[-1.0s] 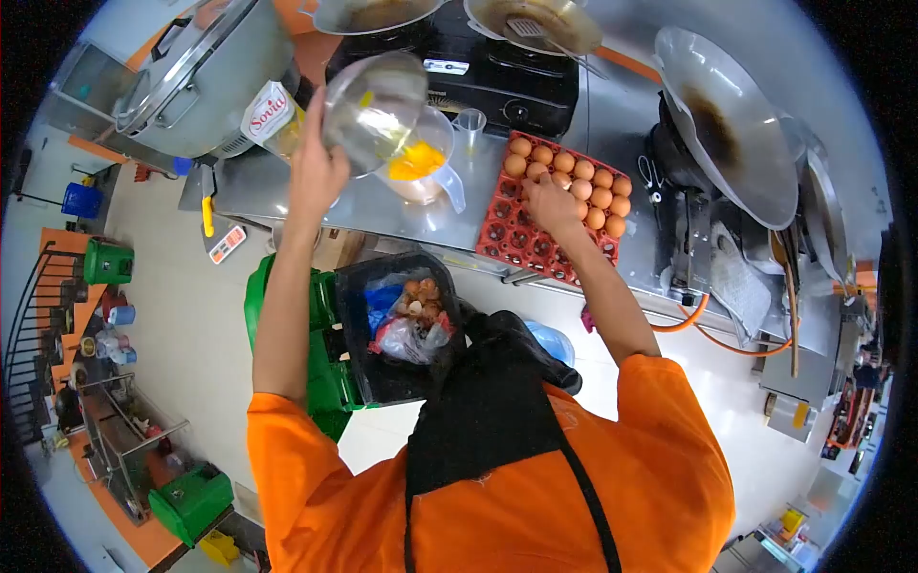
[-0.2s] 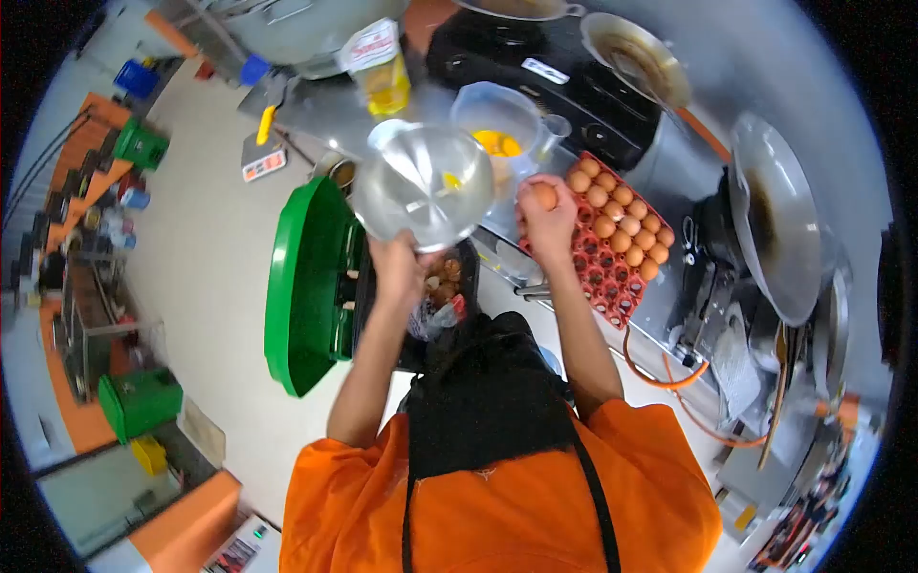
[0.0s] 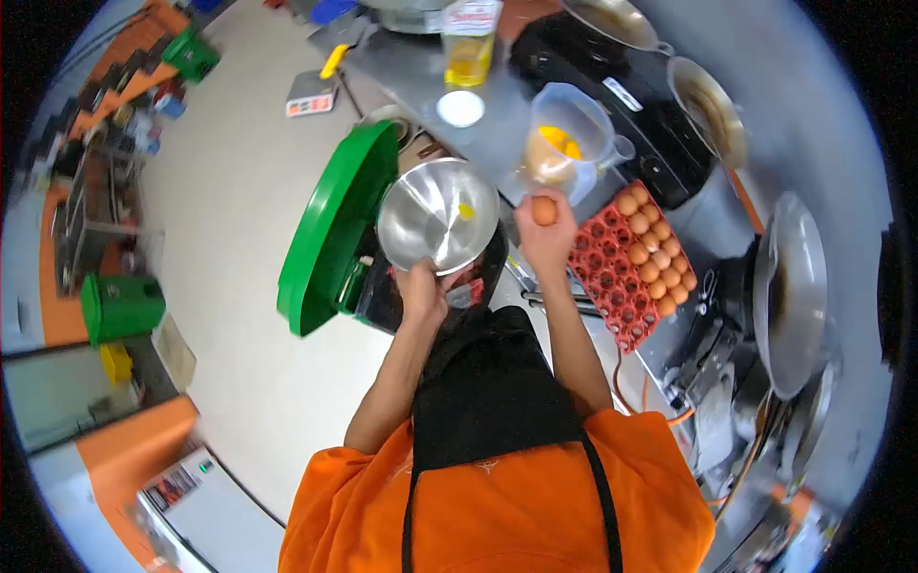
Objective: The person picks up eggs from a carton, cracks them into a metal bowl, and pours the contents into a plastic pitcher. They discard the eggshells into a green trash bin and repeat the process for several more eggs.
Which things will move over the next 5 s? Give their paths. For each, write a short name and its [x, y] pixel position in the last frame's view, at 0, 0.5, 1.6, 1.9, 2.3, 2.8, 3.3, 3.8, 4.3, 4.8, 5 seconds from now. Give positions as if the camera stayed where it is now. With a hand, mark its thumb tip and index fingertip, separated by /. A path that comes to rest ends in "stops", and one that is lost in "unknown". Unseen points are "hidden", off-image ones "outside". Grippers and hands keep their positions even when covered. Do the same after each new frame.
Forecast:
round metal bowl: [438, 216] [404, 256] [427, 260] [431, 262] [432, 263] [432, 265] [431, 256] [412, 241] [508, 92] [582, 79] [593, 85]
brown egg: [544, 211] [458, 232] [420, 258] [417, 269] [420, 264] [424, 242] [408, 195] hidden hidden hidden hidden
brown egg: [638, 254] [638, 254] [638, 254] [638, 254] [638, 254] [638, 254] [638, 254] [638, 254] [651, 241] [662, 261] [665, 271]
left hand: [436, 261]/[431, 240] [408, 293]/[399, 276] [423, 297]/[399, 278] [423, 298]/[396, 282] [424, 295]/[399, 277] [429, 301]/[395, 277] [426, 296]/[396, 275] [402, 282]/[379, 260] [475, 122]/[453, 83] [543, 95]/[554, 44] [549, 99]/[559, 47]
right hand: [521, 201]/[532, 197] [448, 227]/[458, 219] [411, 270]/[417, 249] [410, 280]/[419, 262] [404, 279]/[422, 260] [407, 264]/[425, 231] [377, 228]/[404, 186] [484, 243]/[500, 236] [634, 248]/[653, 243] [675, 264]/[670, 257] [686, 262]/[678, 254]

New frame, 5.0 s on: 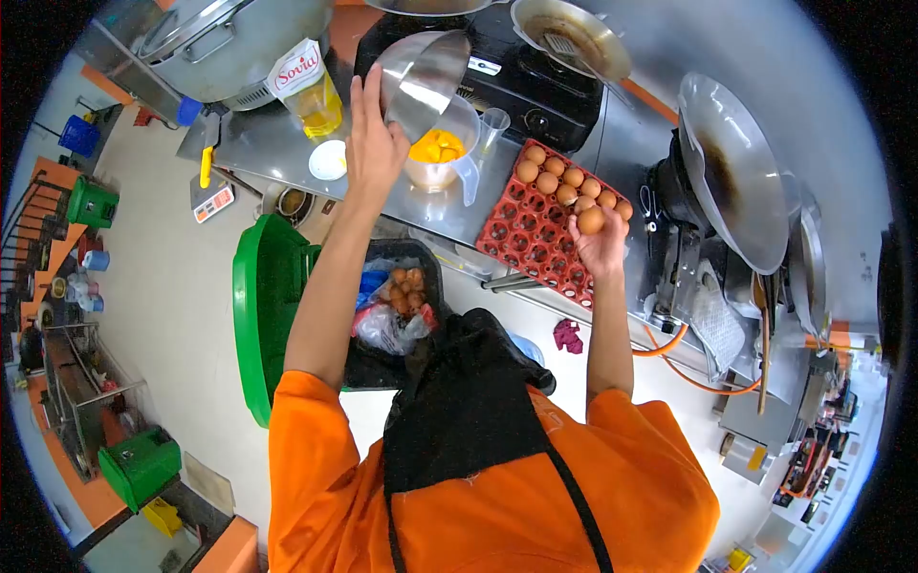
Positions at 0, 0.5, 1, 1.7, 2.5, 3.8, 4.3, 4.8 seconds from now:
round metal bowl: [420, 86] [350, 230] [330, 329] [353, 331] [361, 326] [337, 149] [408, 83] [363, 138]
brown egg: [590, 221] [439, 215] [383, 268] [345, 327] [313, 315] hidden hidden hidden
brown egg: [576, 224] [576, 224] [576, 224] [576, 224] [576, 224] [578, 224] [584, 216] [522, 187]
left hand: [386, 125]/[367, 69] [349, 280]/[344, 257] [346, 366]/[340, 348] [368, 364]/[343, 355] [375, 361]/[346, 352] [323, 198]/[287, 172] [376, 121]/[362, 66] [357, 183]/[324, 157]
right hand: [605, 203]/[595, 197] [423, 209]/[432, 197] [361, 275]/[368, 263] [342, 342]/[337, 317] [309, 336]/[308, 299] [563, 245]/[574, 231] [582, 221]/[592, 203] [517, 177]/[516, 170]

